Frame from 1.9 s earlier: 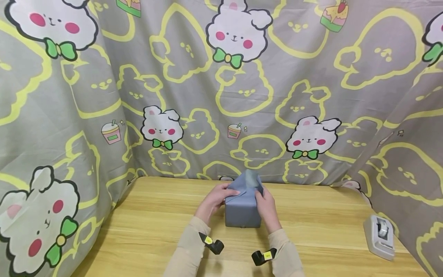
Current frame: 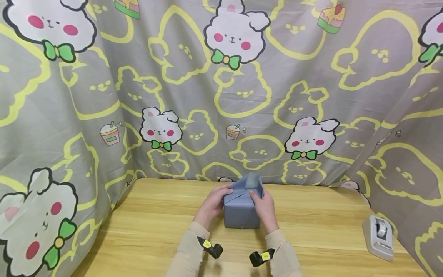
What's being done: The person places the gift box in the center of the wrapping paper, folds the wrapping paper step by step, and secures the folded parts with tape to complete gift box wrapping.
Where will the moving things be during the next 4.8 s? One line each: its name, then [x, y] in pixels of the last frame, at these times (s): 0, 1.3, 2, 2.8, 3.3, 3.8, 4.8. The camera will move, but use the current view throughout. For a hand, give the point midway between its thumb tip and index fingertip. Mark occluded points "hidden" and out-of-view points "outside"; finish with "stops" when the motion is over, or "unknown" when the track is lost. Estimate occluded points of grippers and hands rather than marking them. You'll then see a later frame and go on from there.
right hand: [256, 189] [255, 189] [260, 189] [252, 194] [252, 194] stops

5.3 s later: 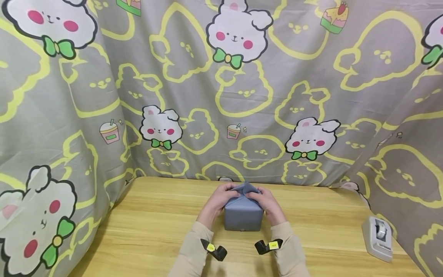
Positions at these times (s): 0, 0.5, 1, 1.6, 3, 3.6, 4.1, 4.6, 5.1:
left hand: [242, 194] [244, 190] [245, 193] [245, 194] [244, 188] [244, 184] [245, 184] [245, 183] [243, 193]

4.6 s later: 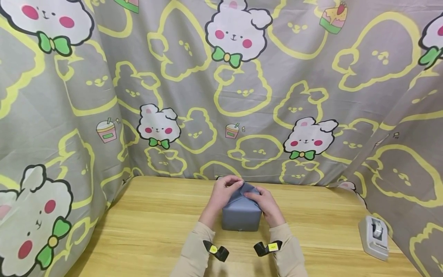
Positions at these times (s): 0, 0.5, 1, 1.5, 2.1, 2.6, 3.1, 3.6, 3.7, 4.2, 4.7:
left hand: [243, 182] [242, 193] [242, 193] [241, 193] [235, 196] [232, 198] [233, 197] stops

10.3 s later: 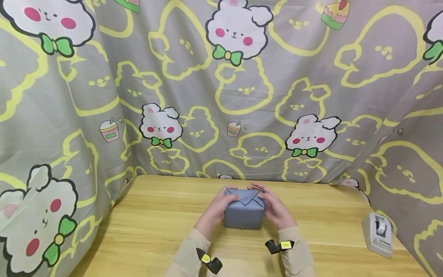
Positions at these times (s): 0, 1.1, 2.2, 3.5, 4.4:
right hand: [254, 191] [249, 195] [248, 195] [277, 190] [379, 216]

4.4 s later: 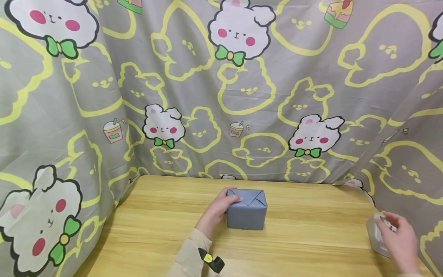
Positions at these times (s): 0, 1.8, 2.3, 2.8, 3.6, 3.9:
right hand: [384, 217] [393, 245] unknown

